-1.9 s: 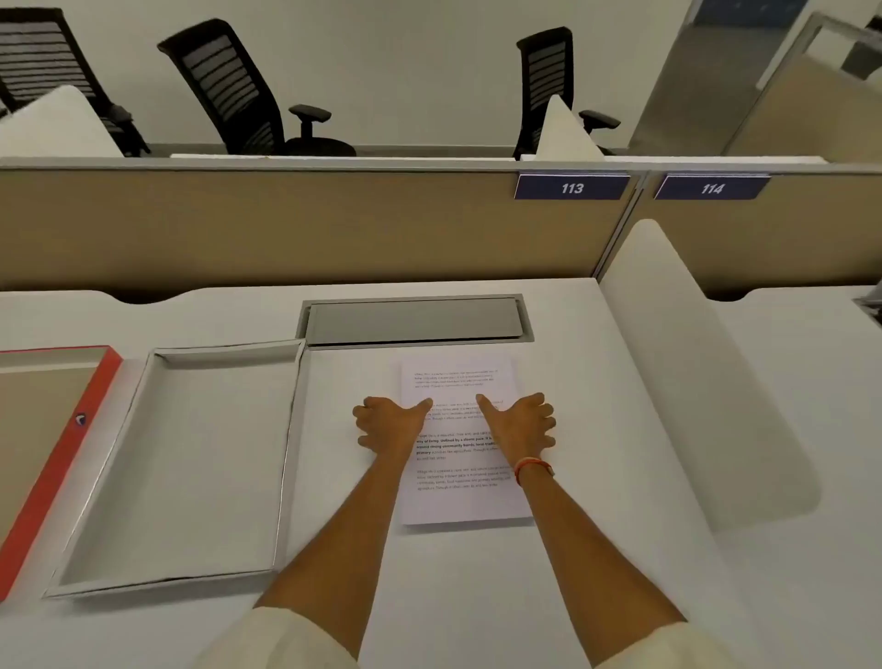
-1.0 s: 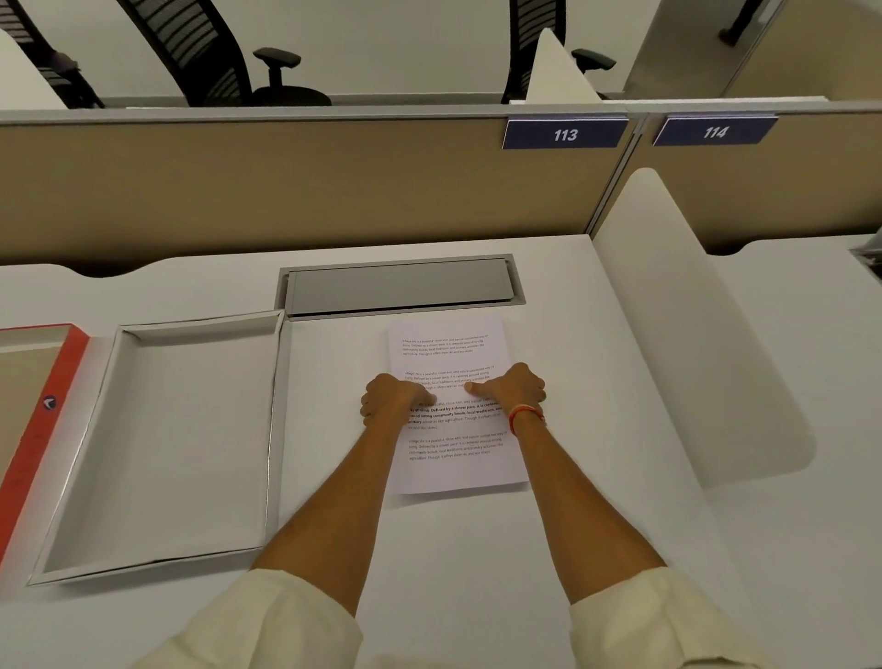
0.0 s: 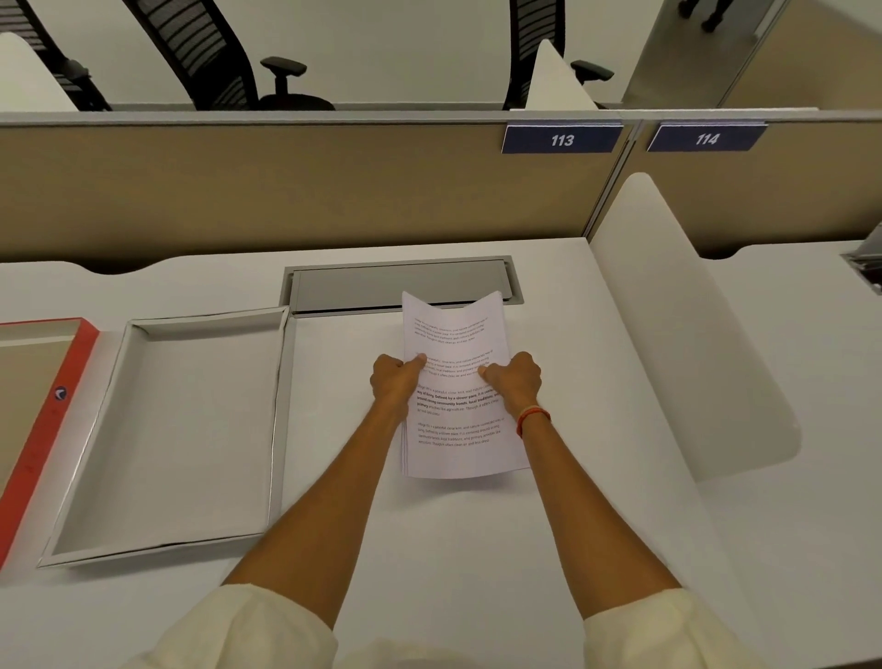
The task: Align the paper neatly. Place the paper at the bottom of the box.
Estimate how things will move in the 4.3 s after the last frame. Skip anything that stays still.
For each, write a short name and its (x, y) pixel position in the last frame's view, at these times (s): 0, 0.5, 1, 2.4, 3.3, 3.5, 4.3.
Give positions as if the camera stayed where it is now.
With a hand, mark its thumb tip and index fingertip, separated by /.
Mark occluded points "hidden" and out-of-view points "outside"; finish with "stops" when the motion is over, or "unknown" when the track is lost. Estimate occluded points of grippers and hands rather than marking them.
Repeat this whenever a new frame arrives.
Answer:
stack of printed paper: (458, 386) (451, 330) (462, 312) (456, 331) (406, 322) (384, 324) (258, 346)
left hand: (426, 355)/(415, 368) (429, 331)/(412, 315) (431, 321)/(410, 302) (421, 337)/(402, 314) (366, 302)/(355, 296) (344, 304)/(338, 301) (215, 325)/(207, 322)
right hand: (482, 366)/(498, 371) (488, 315)/(508, 309) (498, 314)/(522, 296) (485, 332)/(509, 311) (438, 297)/(456, 296) (415, 297)/(438, 300) (288, 319)/(314, 316)

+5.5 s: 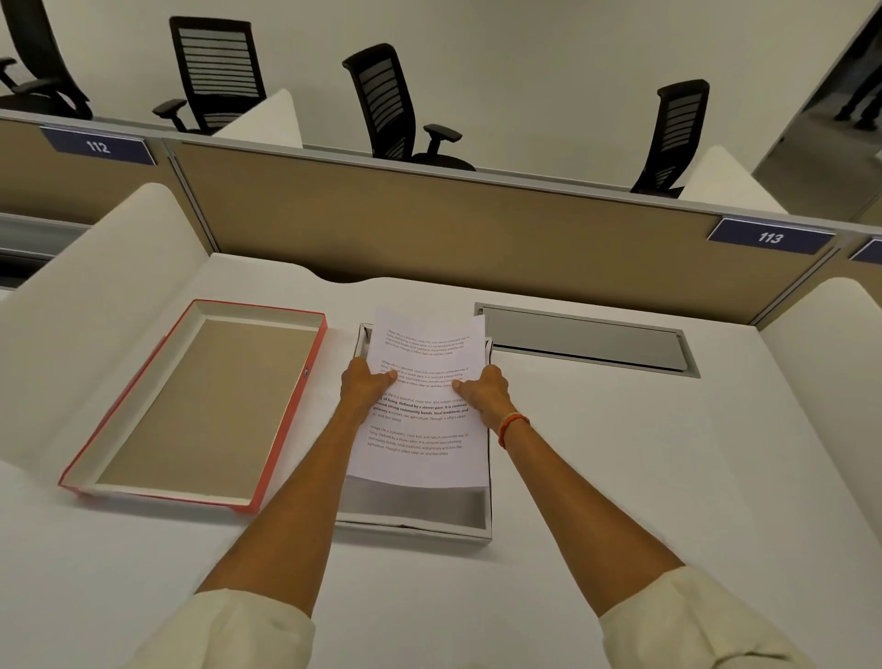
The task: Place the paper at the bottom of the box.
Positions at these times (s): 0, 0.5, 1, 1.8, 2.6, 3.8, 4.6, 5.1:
stack of printed paper: (423, 396) (417, 408) (417, 416) stops
left hand: (396, 375)/(383, 368) (390, 388)/(374, 385) (390, 393)/(379, 390) (384, 402)/(380, 398) (393, 390)/(385, 395) (372, 349)/(361, 370) (338, 427)/(337, 457) (372, 447)/(396, 451)
right hand: (454, 384)/(467, 377) (450, 401)/(458, 394) (453, 406)/(457, 403) (454, 411)/(458, 404) (467, 415)/(471, 406) (473, 403)/(468, 403) (442, 330)/(434, 329) (438, 332)/(434, 339)

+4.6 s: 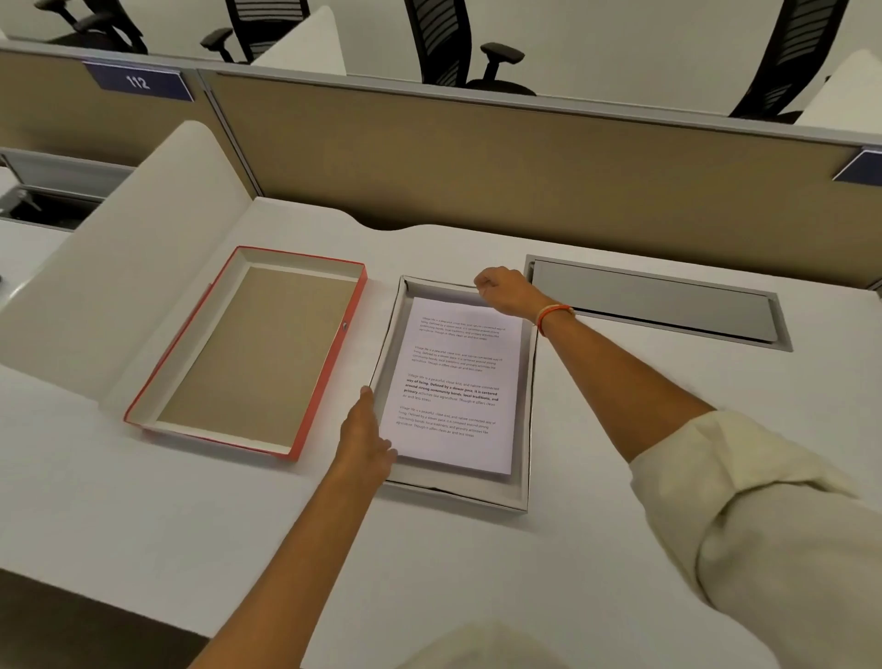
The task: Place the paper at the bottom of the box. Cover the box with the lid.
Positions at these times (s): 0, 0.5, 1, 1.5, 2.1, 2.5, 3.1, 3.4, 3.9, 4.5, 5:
left hand: (371, 387)/(372, 415) (406, 410)/(431, 415) (404, 409)/(429, 416) (405, 402)/(431, 408) (404, 400)/(430, 406) (404, 402)/(431, 408) (373, 347)/(381, 362) (335, 323)/(336, 326) (246, 330)/(235, 322) (197, 359)/(163, 331) (177, 366)/(171, 355)
right hand: (487, 287)/(478, 285) (482, 289)/(478, 296) (483, 299)/(476, 306) (479, 306)/(474, 311) (479, 308)/(473, 315) (483, 310)/(476, 316) (467, 296)/(466, 294) (436, 308)/(441, 303) (361, 354)/(379, 331) (303, 390)/(342, 365) (293, 403)/(321, 372)

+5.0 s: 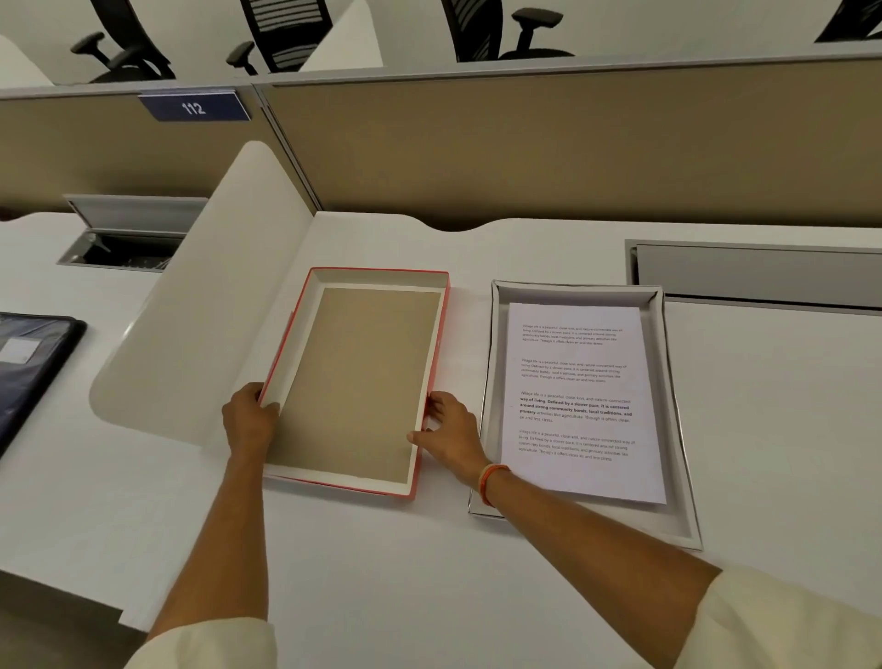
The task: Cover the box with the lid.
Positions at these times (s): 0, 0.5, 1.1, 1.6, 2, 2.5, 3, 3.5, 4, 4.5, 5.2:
red-edged box lid: (357, 377) (352, 372) (356, 359) (388, 374) (426, 390) (454, 380) (482, 392) (505, 361) (552, 386) (573, 393) (578, 398)
left hand: (275, 405)/(266, 393) (260, 383)/(253, 375) (269, 346)/(277, 357) (327, 337)/(318, 339) (413, 338)/(376, 319) (365, 306)/(379, 338) (411, 347)/(434, 381) (442, 347)/(471, 373) (462, 347)/(464, 354) (492, 356)/(485, 361) (504, 360)/(490, 358)
right hand: (407, 439)/(426, 399) (424, 440)/(431, 403) (420, 379)/(438, 352) (358, 269)/(365, 291) (383, 290)/(395, 277) (443, 284)/(452, 271) (506, 263)/(494, 263) (612, 255)/(587, 265) (673, 318)/(659, 332) (697, 357)/(692, 360) (689, 369)/(681, 367)

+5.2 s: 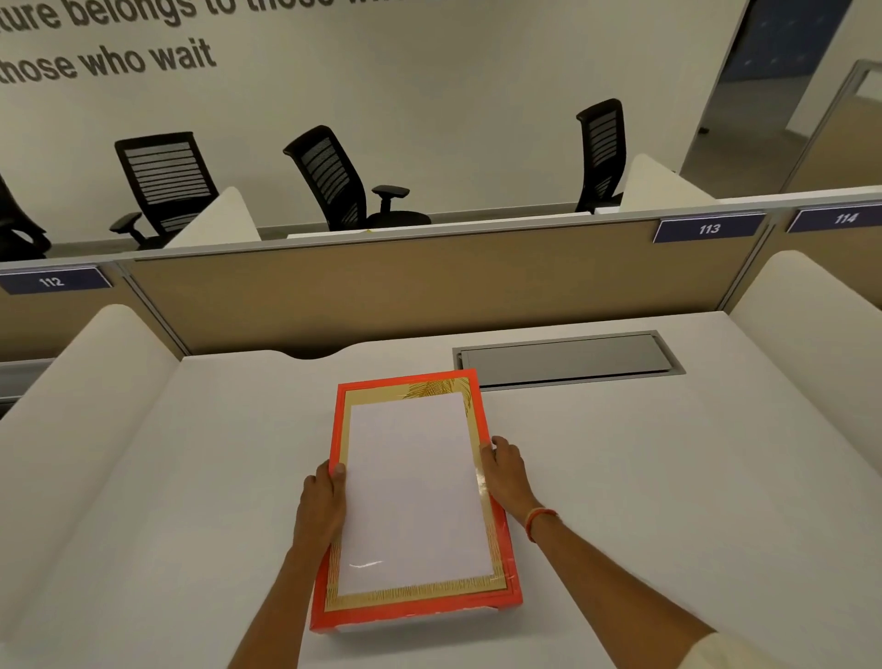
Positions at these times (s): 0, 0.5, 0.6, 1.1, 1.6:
left hand: (340, 464)/(335, 465) (371, 465)/(344, 432) (374, 469)/(348, 434) (380, 468)/(354, 432) (384, 468)/(356, 433)
right hand: (485, 442)/(487, 442) (442, 459)/(468, 416) stops

